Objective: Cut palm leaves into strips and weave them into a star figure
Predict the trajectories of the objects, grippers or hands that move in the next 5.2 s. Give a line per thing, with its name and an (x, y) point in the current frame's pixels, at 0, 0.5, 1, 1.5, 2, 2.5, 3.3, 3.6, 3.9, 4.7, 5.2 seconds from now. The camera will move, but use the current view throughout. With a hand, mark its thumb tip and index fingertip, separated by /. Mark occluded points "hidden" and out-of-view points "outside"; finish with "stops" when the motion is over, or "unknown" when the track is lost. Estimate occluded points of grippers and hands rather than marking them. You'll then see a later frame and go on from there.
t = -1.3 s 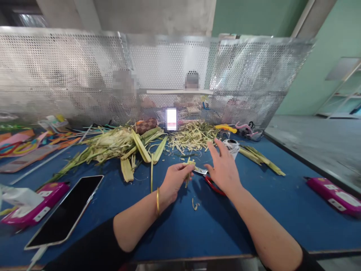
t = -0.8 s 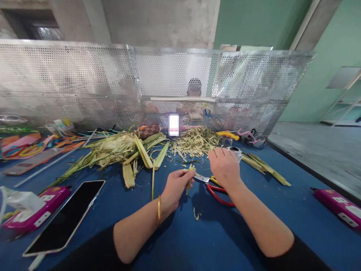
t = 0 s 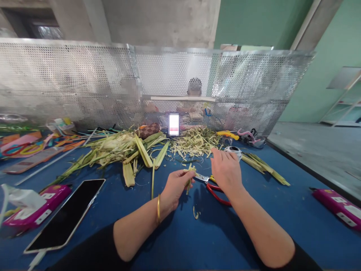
small woven leaf piece: (190, 177) (190, 177) (193, 185) (195, 180) (194, 177) (194, 175) hidden hidden hidden hidden hidden
scissors with red and yellow handles: (211, 184) (211, 184) (211, 184) (211, 184) (211, 184) (211, 184) (211, 184) (211, 184) (217, 181) (231, 161) (230, 165)
left hand: (198, 170)/(196, 178) (198, 171)/(195, 177) (202, 173)/(198, 181) (203, 175)/(199, 183) (202, 172)/(198, 179) (195, 168)/(195, 171) (174, 155)/(173, 157) (179, 160)/(180, 161) (192, 185)/(194, 190) (193, 147)/(199, 141) (184, 145)/(181, 147)
right hand: (214, 157)/(210, 152) (206, 161)/(206, 158) (195, 170)/(197, 174) (196, 168)/(200, 175) (200, 162)/(199, 169) (190, 174)/(193, 182) (203, 162)/(203, 162) (225, 190)/(217, 181) (227, 188)/(214, 171) (228, 178)/(221, 163) (227, 177)/(219, 166)

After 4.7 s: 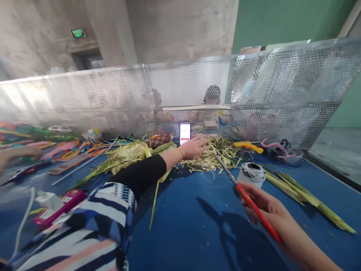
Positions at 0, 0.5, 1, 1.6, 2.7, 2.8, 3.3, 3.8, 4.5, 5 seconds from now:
scissors with red and yellow handles: (241, 190) (240, 195) (242, 191) (249, 188) (233, 202) (224, 213) (225, 212) (223, 222) stops
long narrow leaf strip: (155, 203) (155, 203) (155, 203) (155, 203) (155, 203) (155, 203) (135, 208) (177, 190) stops
left hand: (204, 160)/(211, 153) (192, 158)/(189, 160) unknown
right hand: (242, 209)/(234, 184) (241, 207)/(232, 188) (243, 208)/(234, 186) (247, 205)/(237, 183) (235, 211)/(228, 192) (233, 218)/(222, 200) (231, 211)/(228, 202) (195, 192)/(196, 198) (187, 202)/(194, 212) (189, 200)/(195, 211)

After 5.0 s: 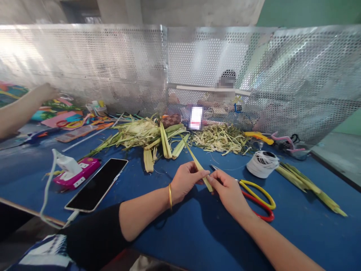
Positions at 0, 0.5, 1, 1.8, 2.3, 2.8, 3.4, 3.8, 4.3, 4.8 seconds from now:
long narrow leaf strip: (199, 167) (200, 167) (213, 165) (206, 192) (208, 196) (204, 196) (200, 197) (201, 196) (209, 209) (210, 217)
left hand: (211, 173)/(206, 172) (207, 170)/(202, 169) (204, 165)/(204, 170) (220, 181)/(212, 184) (218, 178)/(209, 182) (217, 178)/(208, 181) (218, 184)/(209, 182) (216, 187)/(208, 185) (217, 177)/(207, 180) (215, 178)/(210, 183)
right hand: (206, 176)/(211, 186) (205, 176)/(208, 180) (233, 160)/(233, 164) (216, 169)/(215, 171) (212, 178)/(214, 181) (210, 178)/(211, 180) (208, 180)/(213, 185) (213, 177)/(213, 179) (209, 179)/(212, 181) (208, 182)/(212, 182)

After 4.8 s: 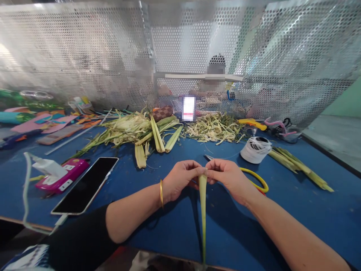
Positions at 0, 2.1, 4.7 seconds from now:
long narrow leaf strip: (203, 208) (186, 185) (198, 192)
left hand: (207, 168)/(203, 173) (189, 152)/(185, 159) (166, 142)/(168, 143)
right hand: (200, 172)/(205, 172) (265, 197)/(269, 193) (233, 174)/(227, 180)

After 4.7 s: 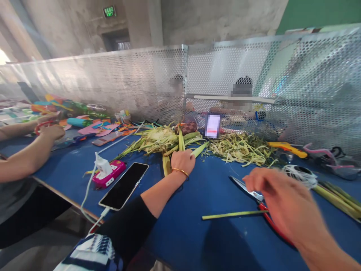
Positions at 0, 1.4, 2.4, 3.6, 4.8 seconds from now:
wide pale green leaf: (198, 151) (218, 160) (234, 169) (223, 170) (212, 170)
short pale leaf piece: hidden (251, 170) (264, 172) stops
left hand: (192, 155)/(194, 157) (227, 177)/(220, 175) (228, 178)/(217, 177) (226, 175)/(230, 177) (211, 168)/(214, 172)
right hand: (267, 202)/(259, 208) (244, 170)/(241, 175) (237, 173)/(236, 177) (234, 179)/(233, 177) (245, 168)/(251, 163)

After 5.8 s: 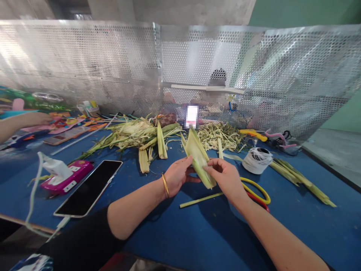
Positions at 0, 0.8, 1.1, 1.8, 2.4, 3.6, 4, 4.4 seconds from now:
wide pale green leaf: (200, 159) (201, 157) (201, 155) (206, 160) (194, 151) (211, 147) (216, 148) (205, 149)
long pale leaf sliver: hidden hidden hidden (212, 162) (234, 146) hidden hidden hidden
left hand: (194, 156)/(201, 161) (207, 167)/(206, 165) (211, 185)/(205, 167) (197, 164)/(206, 166) (188, 158)/(194, 157) (200, 164)/(209, 165) (203, 166)/(209, 166) (193, 156)/(202, 155)
right hand: (204, 166)/(206, 167) (207, 162)/(210, 168) (204, 165)/(209, 169) (209, 168)/(206, 163) (237, 152)/(241, 150) (200, 168)/(200, 171) unknown

